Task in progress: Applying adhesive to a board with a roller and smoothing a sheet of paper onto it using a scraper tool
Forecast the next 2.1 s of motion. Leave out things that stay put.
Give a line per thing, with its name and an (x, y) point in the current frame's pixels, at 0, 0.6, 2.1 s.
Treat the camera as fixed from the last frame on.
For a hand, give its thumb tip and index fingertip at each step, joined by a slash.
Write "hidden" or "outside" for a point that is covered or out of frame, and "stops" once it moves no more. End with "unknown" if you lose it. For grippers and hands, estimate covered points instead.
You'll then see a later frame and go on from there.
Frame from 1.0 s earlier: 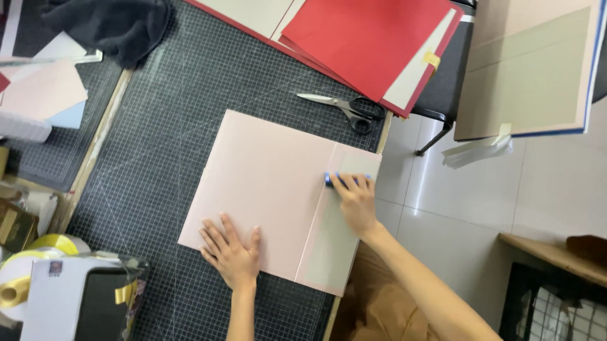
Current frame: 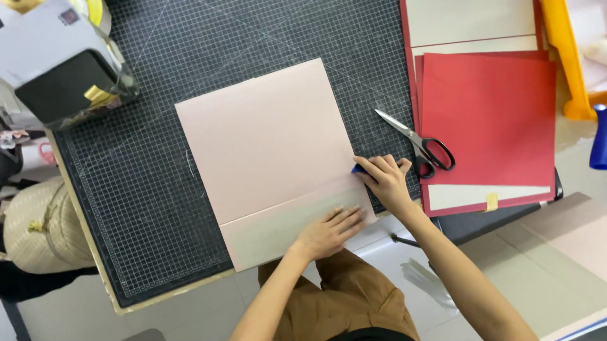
blue scraper tool: (361, 170) (352, 139) (334, 118)
left hand: (344, 240)/(365, 223) (340, 233)/(366, 223) (348, 228)/(365, 223)
right hand: (357, 174)/(355, 158) (348, 142)/(347, 127) (334, 118)/(328, 112)

